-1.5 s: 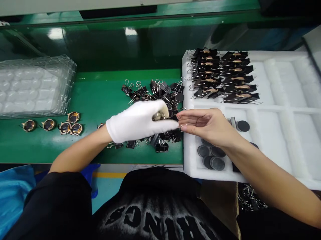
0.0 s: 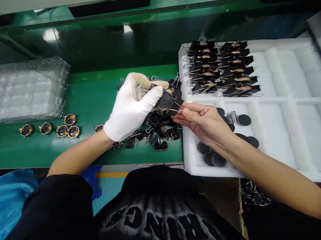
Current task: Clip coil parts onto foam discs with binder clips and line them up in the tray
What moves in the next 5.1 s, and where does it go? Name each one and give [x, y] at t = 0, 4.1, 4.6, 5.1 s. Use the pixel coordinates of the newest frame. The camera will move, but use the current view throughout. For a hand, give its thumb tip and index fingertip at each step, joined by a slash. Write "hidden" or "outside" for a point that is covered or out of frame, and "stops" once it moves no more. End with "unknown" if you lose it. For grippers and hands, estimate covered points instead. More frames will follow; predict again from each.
copper coil part with dark foam disc: [165, 100] [265, 43] stops
black binder clip: [153, 91] [255, 45] stops
black binder clip: [175, 107] [273, 42] stops
copper ring coil part: hidden [84, 111] [156, 109] [156, 107]
dark foam disc: hidden hidden [180, 108] [158, 109]
left hand: [166, 87]/[148, 90] [80, 110]/[79, 111] [150, 100]/[148, 93] [168, 96]/[166, 91]

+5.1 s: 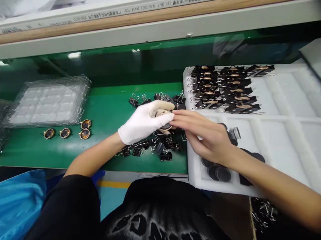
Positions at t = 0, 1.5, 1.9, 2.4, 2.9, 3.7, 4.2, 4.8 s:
copper ring coil part: [164, 120] [164, 127] [165, 114] [166, 115] [167, 117] [149, 100] [149, 105] [160, 117]
dark foam disc: [166, 122] [165, 130] [166, 116] [166, 116] [168, 118] hidden hidden [162, 119]
black binder clip: hidden [176, 124] [182, 117] [180, 119] [178, 119] [150, 92] [149, 98] [157, 115]
left hand: [174, 112]/[173, 107] [175, 132]/[166, 130] [171, 116]/[171, 114] [172, 117]/[172, 114] [172, 119]/[172, 115] [156, 98]/[156, 89] [158, 105]/[156, 102] [172, 126]/[172, 117]
right hand: [188, 126]/[170, 124] [182, 126]/[181, 116] [188, 117]/[188, 111] [185, 118]/[187, 113] [182, 119]/[184, 115] [172, 120]/[170, 112] [179, 113]/[181, 114] [175, 123]/[177, 109]

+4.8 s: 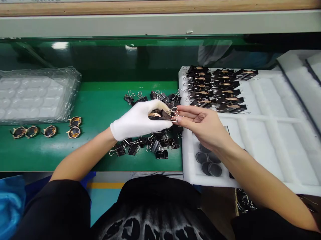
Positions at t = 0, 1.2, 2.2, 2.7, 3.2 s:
copper ring coil part: [157, 115] [164, 109] [248, 85] [235, 120] [250, 130]
dark foam disc: [160, 117] [166, 112] [245, 90] [232, 125] [247, 134]
black binder clip: [155, 113] [162, 100] [233, 86] [220, 123] [233, 131]
black binder clip: [167, 115] [172, 115] [260, 91] [249, 126] [264, 139]
left hand: [170, 123]/[170, 115] [169, 104]/[155, 103] [156, 107]/[168, 90] [234, 112]/[199, 119] [256, 117]/[216, 129]
right hand: [173, 121]/[174, 107] [173, 120]/[175, 114] [250, 97]/[243, 88] [227, 132]/[225, 124] [240, 144]/[234, 135]

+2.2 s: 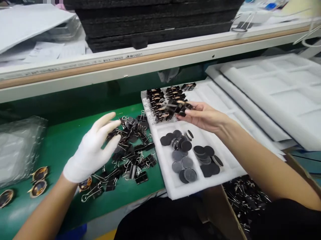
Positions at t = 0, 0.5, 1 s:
copper ring coil part: [180, 105] [177, 134] [186, 141]
dark foam disc: [180, 108] [177, 138] [185, 145]
black binder clip: [172, 107] [169, 139] [175, 145]
black binder clip: [188, 107] [187, 137] [196, 146]
left hand: [118, 138]/[123, 123] [174, 128]/[154, 140] [183, 132]/[166, 146]
right hand: [183, 113]/[179, 106] [175, 146]/[174, 138] [181, 155]/[180, 147]

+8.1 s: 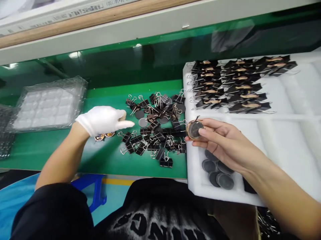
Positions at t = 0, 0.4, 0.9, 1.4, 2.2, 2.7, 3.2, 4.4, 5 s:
copper ring coil part: [195, 129] [197, 130] [192, 147] [191, 151] [201, 132] [220, 125] [206, 138] [207, 135] [203, 154]
dark foam disc: [196, 129] [198, 129] [192, 150] [191, 154] [200, 133] [222, 127] [207, 140] [207, 136] [204, 157]
black binder clip: [126, 125] [126, 122] [187, 134] [182, 135] [187, 140] [222, 136] [200, 152] [221, 141] [224, 156]
black binder clip: hidden hidden hidden hidden [145, 106] [137, 106] hidden [186, 151] [194, 156]
left hand: [132, 126]/[116, 126] [129, 124]/[112, 129] [178, 140]/[161, 141] [178, 146]/[156, 143] [180, 148]/[159, 146] [145, 109]/[134, 109] unknown
right hand: [197, 128]/[193, 126] [198, 130]/[195, 127] [191, 151]/[189, 145] [189, 150]/[186, 148] [199, 134]/[197, 128] [220, 121]/[215, 122] [200, 141]/[195, 139] [199, 144]/[200, 137] [204, 158]/[196, 157]

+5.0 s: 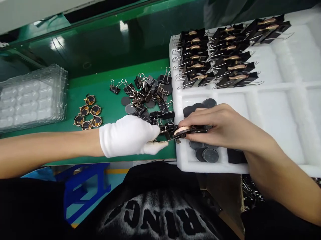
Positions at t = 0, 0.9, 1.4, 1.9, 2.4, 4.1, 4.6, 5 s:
copper ring coil part: [183, 131] [183, 128] [183, 127] [305, 31] [269, 41] hidden [264, 29] [264, 29]
dark foam disc: [184, 133] [184, 131] [184, 129] [318, 27] [272, 40] hidden hidden hidden
black binder clip: [200, 129] [198, 129] [196, 130] outside [281, 39] hidden [278, 28] [278, 28]
black binder clip: [172, 133] [173, 134] [171, 129] [282, 39] [254, 45] hidden [251, 35] [251, 35]
copper ring coil part: hidden hidden hidden hidden hidden [94, 103] [154, 114] [152, 114]
dark foam disc: hidden hidden hidden hidden hidden hidden [166, 108] [153, 114]
left hand: [166, 145]/[142, 139] [182, 131]/[150, 139] [180, 125]/[156, 139] [129, 104]/[133, 94] [112, 100]/[119, 96] [90, 101]/[88, 103] [153, 102]/[153, 96] [153, 94]/[160, 98]
right hand: [184, 135]/[176, 134] [184, 136]/[177, 146] [191, 149]/[191, 129] [310, 30]/[297, 27] [263, 41]/[270, 36] unknown

